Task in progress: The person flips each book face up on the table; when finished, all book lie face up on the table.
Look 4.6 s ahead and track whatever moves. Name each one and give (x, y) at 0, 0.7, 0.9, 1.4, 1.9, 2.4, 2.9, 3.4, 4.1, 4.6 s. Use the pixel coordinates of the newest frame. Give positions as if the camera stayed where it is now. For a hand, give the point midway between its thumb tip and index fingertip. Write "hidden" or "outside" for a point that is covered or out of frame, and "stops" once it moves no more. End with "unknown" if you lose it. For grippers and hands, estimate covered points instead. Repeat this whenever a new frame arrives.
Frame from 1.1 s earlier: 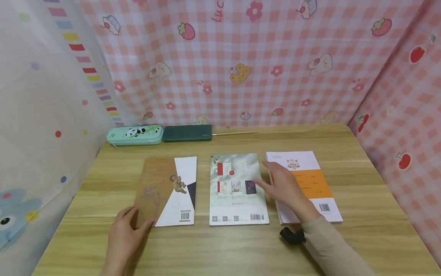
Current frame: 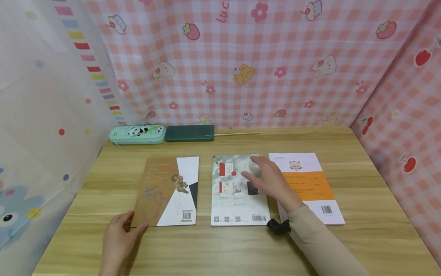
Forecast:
right hand: (243, 164) (232, 160) (230, 160) (224, 159) (216, 159) (212, 158) (207, 159) (202, 159) stops

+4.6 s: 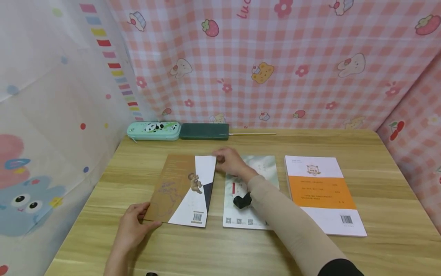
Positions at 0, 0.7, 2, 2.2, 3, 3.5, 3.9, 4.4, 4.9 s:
brown Da Vinci book: (184, 189) (182, 186) (176, 169) (174, 169) (172, 175) (175, 185) (177, 189) stops
left hand: (157, 210) (158, 207) (148, 204) (147, 205) (147, 210) (148, 208) (153, 207) (154, 201) (149, 192)
right hand: (212, 160) (212, 158) (208, 131) (207, 129) (202, 134) (196, 148) (193, 156) (198, 158) (206, 166)

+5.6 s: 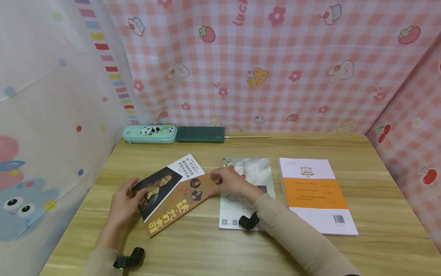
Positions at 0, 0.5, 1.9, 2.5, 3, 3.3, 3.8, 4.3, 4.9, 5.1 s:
left hand: (144, 181) (143, 181) (142, 208) (149, 210) (150, 208) (152, 202) (175, 196) (195, 197) (208, 200) (213, 202)
right hand: (208, 183) (211, 187) (208, 168) (205, 168) (205, 169) (210, 161) (223, 159) (236, 161) (250, 161) (256, 160)

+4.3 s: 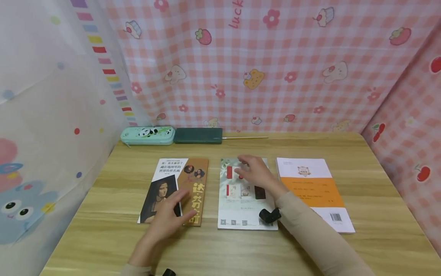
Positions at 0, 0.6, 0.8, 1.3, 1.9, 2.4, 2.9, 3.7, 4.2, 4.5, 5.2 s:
white and pale green magazine: (246, 193) (246, 193) (246, 193) (246, 193) (246, 192) (246, 192) (244, 191) (243, 175) (239, 166) (237, 168) (235, 175)
left hand: (193, 197) (207, 200) (211, 202) (221, 209) (221, 210) (220, 211) (224, 212) (210, 197) (208, 194) (207, 193) (209, 200)
right hand: (234, 162) (248, 161) (253, 160) (258, 164) (264, 158) (264, 160) (267, 161) (272, 147) (271, 136) (267, 137) (255, 144)

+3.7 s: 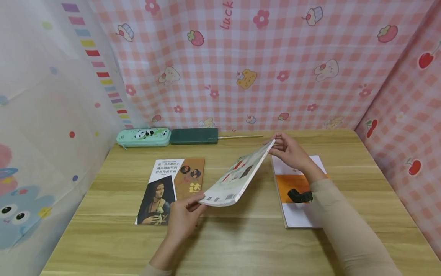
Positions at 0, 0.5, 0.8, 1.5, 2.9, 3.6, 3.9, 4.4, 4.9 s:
white and pale green magazine: (238, 174) (234, 165) (233, 167) (231, 175) (232, 186) (232, 186) (231, 185) (232, 189) (235, 190)
left hand: (206, 197) (204, 194) (203, 193) (205, 199) (196, 176) (200, 175) (199, 180) (203, 195) (214, 202)
right hand: (266, 146) (265, 135) (262, 135) (250, 143) (258, 171) (262, 181) (262, 175) (260, 167) (252, 164)

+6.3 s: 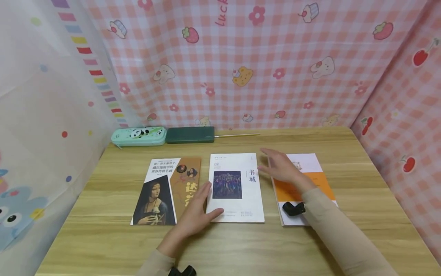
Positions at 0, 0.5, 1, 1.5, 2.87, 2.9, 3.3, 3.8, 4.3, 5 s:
left hand: (216, 193) (225, 190) (239, 193) (253, 196) (281, 210) (281, 210) (281, 208) (280, 206) (279, 209) (278, 204)
right hand: (257, 157) (265, 156) (271, 157) (281, 155) (306, 157) (306, 157) (309, 157) (315, 158) (319, 157) (325, 153)

